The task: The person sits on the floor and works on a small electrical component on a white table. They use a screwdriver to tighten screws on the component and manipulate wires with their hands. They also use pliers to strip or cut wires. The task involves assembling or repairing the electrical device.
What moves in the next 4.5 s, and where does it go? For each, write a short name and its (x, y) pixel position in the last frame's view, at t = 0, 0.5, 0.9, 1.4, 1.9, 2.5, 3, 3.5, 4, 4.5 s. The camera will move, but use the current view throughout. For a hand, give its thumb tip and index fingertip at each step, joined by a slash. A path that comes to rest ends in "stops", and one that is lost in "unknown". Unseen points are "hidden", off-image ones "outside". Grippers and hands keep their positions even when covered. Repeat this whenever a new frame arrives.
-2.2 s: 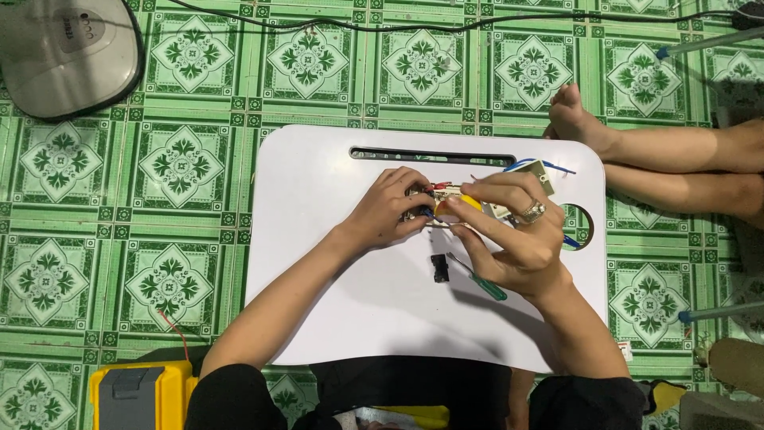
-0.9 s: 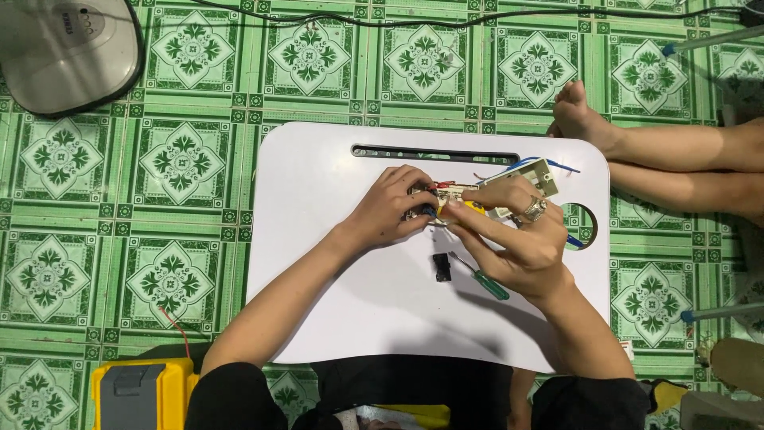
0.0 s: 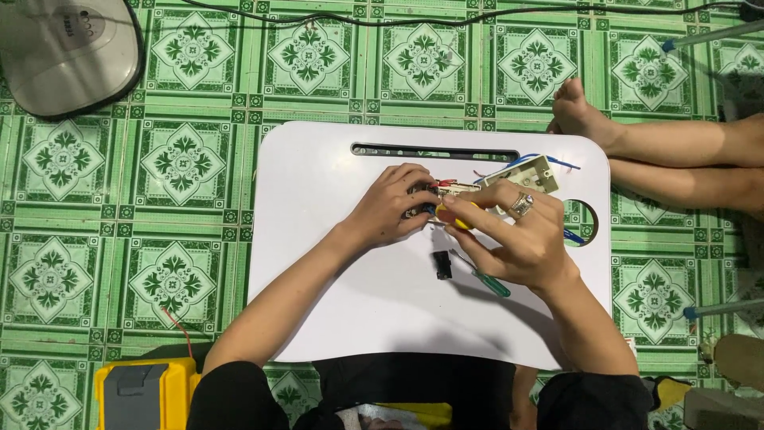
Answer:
red and yellow screwdriver: (457, 214) (466, 203) (497, 185) (504, 135) (455, 154) stops
cream socket plate with wires: (434, 201) (435, 200) (438, 206) (433, 214) (435, 216) (433, 219) (432, 216) (442, 213) stops
left hand: (433, 216)/(437, 203) (434, 216)/(438, 202) (426, 213)/(432, 186) (414, 218)/(431, 179) (411, 214)/(435, 183) (408, 214)/(436, 184) (404, 204)/(442, 180) (414, 206)/(448, 177) (412, 204)/(444, 171) (413, 216)/(449, 175)
right hand: (454, 219)/(445, 203) (448, 209)/(446, 195) (532, 185)/(558, 159) (523, 125)/(541, 98) (486, 155)/(498, 139) (527, 214)/(522, 212) (468, 315)/(477, 306) (530, 272)/(525, 276) (450, 283)/(460, 242) (453, 267)/(449, 249)

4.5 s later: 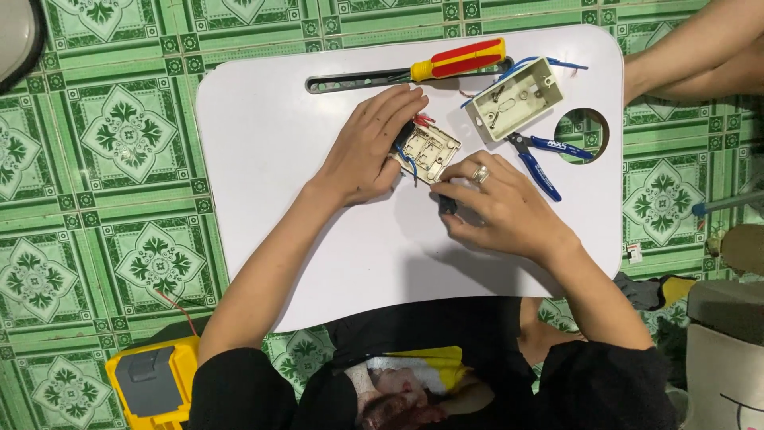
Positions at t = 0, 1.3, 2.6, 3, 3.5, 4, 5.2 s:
left hand: (392, 154)/(428, 98) (419, 179)/(415, 122) (418, 172)/(423, 152) (415, 177)/(424, 151) (412, 173)/(427, 162) (408, 180)/(417, 166) (409, 179)/(421, 140)
right hand: (444, 209)/(437, 190) (433, 159)/(415, 155) (431, 163)/(430, 171) (436, 160)/(432, 173) (433, 161)/(428, 170) (437, 157)/(456, 154) (427, 166)/(436, 127)

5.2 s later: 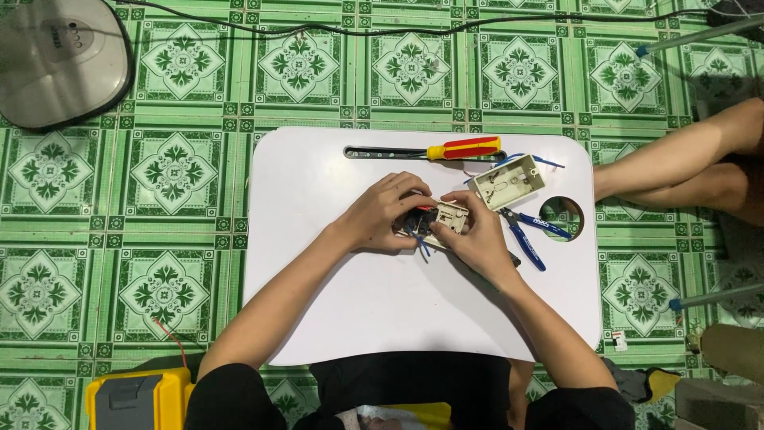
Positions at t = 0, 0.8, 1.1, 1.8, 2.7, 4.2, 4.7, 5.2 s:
cream socket plate with wires: (433, 221) (429, 215) (428, 210) (427, 211) (420, 212) (417, 215) (421, 213) (422, 219)
left hand: (420, 237)/(433, 205) (412, 224)/(431, 187) (410, 222)/(429, 181) (409, 224)/(425, 184) (413, 203)/(418, 192) (415, 196)/(423, 192) (420, 201)/(424, 180) (418, 201)/(418, 194)
right hand: (435, 229)/(445, 199) (430, 220)/(444, 194) (427, 216)/(432, 213) (432, 236)/(426, 218) (434, 240)/(426, 219) (429, 240)/(423, 221) (430, 242)/(424, 222) (419, 245)/(420, 224)

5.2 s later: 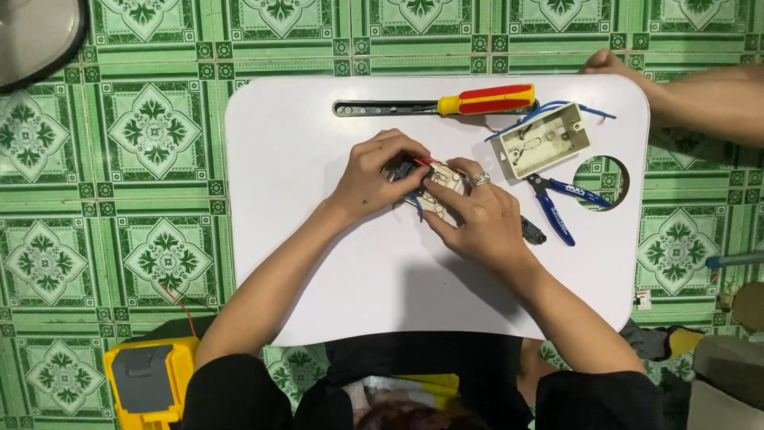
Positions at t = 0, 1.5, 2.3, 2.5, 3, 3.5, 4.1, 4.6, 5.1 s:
cream socket plate with wires: (430, 186) (416, 189) (414, 194) (414, 195) (412, 193) (412, 195) (410, 198) (412, 198) (409, 190)
small green screwdriver: hidden (479, 243) (451, 198) (448, 200) (446, 198) (442, 190) (439, 195) stops
left hand: (425, 166)/(425, 158) (413, 174)/(423, 170) (409, 178)/(420, 175) (416, 172)/(421, 173) (413, 172)/(420, 173) (412, 174)/(421, 174) (415, 179)/(421, 179) (416, 178)/(423, 176) (411, 173)/(420, 173)
right hand: (426, 213)/(427, 189) (485, 248)/(483, 240) (456, 206)/(446, 194) (455, 202)/(443, 196) (451, 198)/(442, 193) (449, 196)/(443, 189) (449, 201)/(445, 197) (450, 201)/(439, 195) (451, 207)/(438, 195)

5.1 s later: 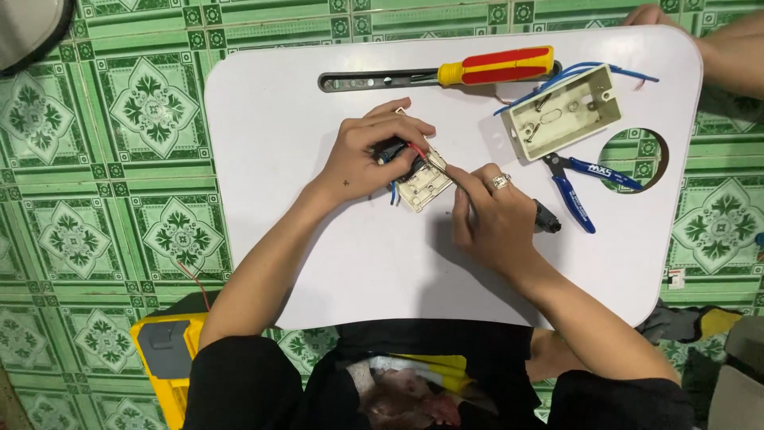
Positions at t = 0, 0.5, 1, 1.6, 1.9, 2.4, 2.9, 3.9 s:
cream socket plate with wires: (413, 171) (414, 169) (411, 173) (411, 176) (411, 176) (410, 177) (413, 177) (416, 188)
left hand: (416, 151)/(425, 151) (416, 150)/(424, 151) (414, 153)/(422, 153) (416, 155)/(423, 155) (417, 167)/(425, 158) (417, 168)/(428, 152) (420, 170)/(431, 143) (421, 175)/(433, 154)

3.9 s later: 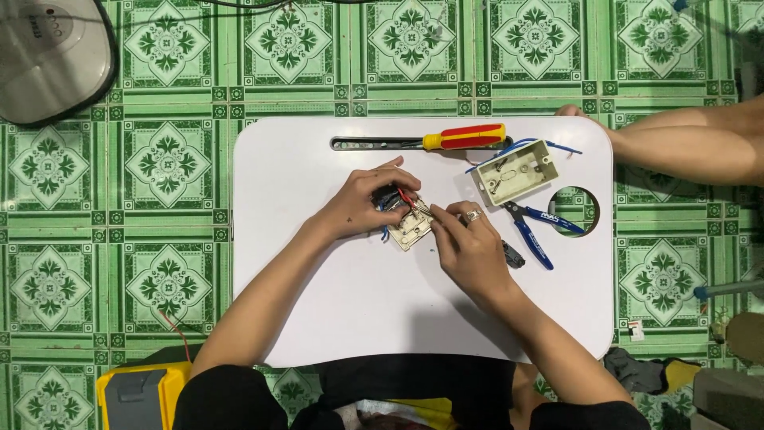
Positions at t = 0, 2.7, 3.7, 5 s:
small green screwdriver: (431, 211) hidden hidden (433, 232)
left hand: (406, 208)/(416, 189) (397, 201)/(405, 182) (397, 208)/(408, 191) (403, 206)/(386, 201)

